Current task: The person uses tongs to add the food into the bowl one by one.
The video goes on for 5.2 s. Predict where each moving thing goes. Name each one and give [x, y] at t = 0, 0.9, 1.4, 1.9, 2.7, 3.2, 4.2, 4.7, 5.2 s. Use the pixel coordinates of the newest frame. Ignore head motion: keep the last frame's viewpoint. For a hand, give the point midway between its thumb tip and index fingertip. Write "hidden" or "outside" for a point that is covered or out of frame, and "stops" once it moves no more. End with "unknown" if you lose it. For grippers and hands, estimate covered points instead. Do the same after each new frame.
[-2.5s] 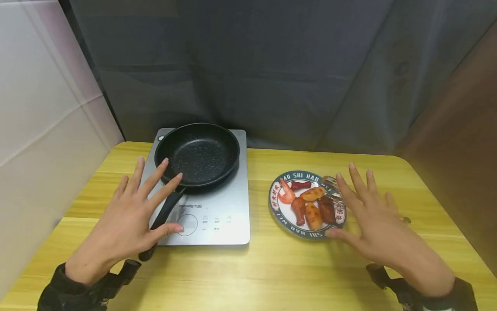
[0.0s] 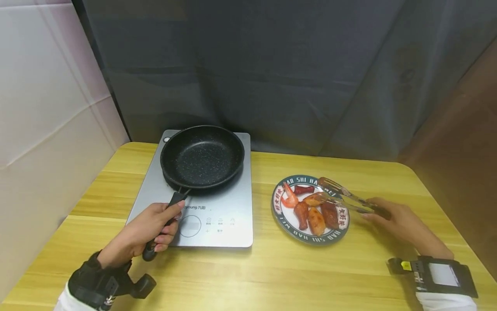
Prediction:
metal tongs: [349, 200] [329, 187] [321, 188] [321, 188] [304, 178] [286, 172] [254, 154] [248, 152] [238, 151]
small dark red meat piece: [304, 189] [304, 189] [304, 189] [304, 186] [295, 171] [289, 165] [255, 153] [240, 147] [231, 146]
right hand: [372, 208] [356, 194] [351, 197] [353, 196] [349, 186] [345, 181] [313, 169] [295, 164] [282, 161]

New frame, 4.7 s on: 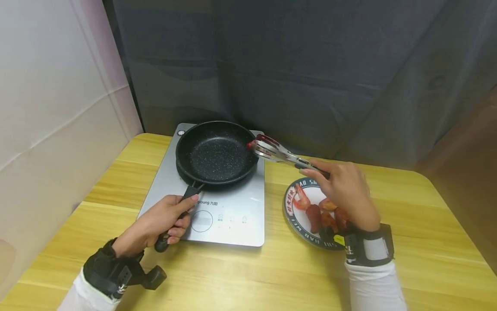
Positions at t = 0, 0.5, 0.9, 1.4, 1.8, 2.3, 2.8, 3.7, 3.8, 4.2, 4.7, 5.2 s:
metal tongs: [284, 155] [271, 153] [262, 149] [259, 148] [256, 147] [252, 147] [249, 146] [249, 142] [250, 139] [276, 135] [310, 152] [334, 168]
small dark red meat piece: [257, 146] [247, 144] [240, 141] [237, 139] [236, 139] [233, 140] [231, 142] stops
right hand: [312, 167] [298, 163] [287, 161] [281, 158] [276, 155] [271, 157] [267, 153] [271, 151] [275, 150] [296, 150] [328, 165] [354, 179]

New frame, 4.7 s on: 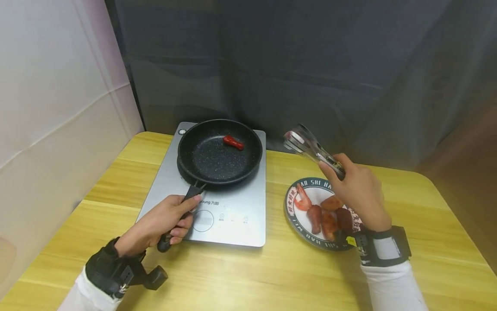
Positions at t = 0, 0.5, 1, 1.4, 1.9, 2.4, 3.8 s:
metal tongs: [315, 150] [339, 167] [355, 184] [369, 196] [368, 203] [351, 197] [343, 196]
golden chicken wing: [332, 203] [332, 203] [332, 203] [332, 203] [332, 203] [326, 197] [315, 186]
right hand: [333, 164] [359, 178] [373, 191] [386, 202] [386, 209] [369, 205] [366, 204]

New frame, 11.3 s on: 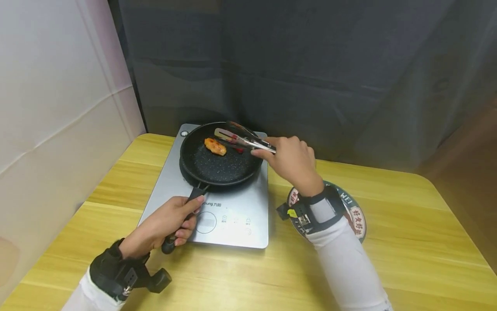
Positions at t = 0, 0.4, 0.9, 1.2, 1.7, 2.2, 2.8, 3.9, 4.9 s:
metal tongs: hidden [270, 138] [305, 166] [335, 180] [361, 202] [371, 214] [370, 221] [369, 218] [364, 211]
dark brown chicken wing: hidden hidden [349, 220] [349, 220] [349, 220] [349, 220] [349, 220] [341, 209] [334, 200]

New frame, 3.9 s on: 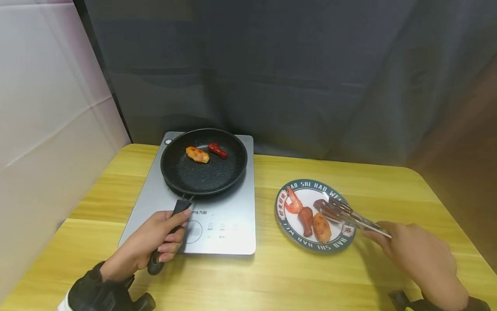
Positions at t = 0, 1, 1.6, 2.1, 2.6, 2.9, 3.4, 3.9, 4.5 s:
metal tongs: [356, 218] [351, 210] [337, 201] [321, 185] [301, 173] [286, 167] [261, 165] [241, 165] [222, 162]
dark brown chicken wing: [327, 210] [320, 202] [305, 192] [289, 178] [269, 167] [255, 163] [230, 162] [212, 163] [198, 163]
right hand: [379, 238] [371, 221] [357, 209] [343, 194] [324, 183] [309, 176] [283, 173] [261, 170] [240, 167]

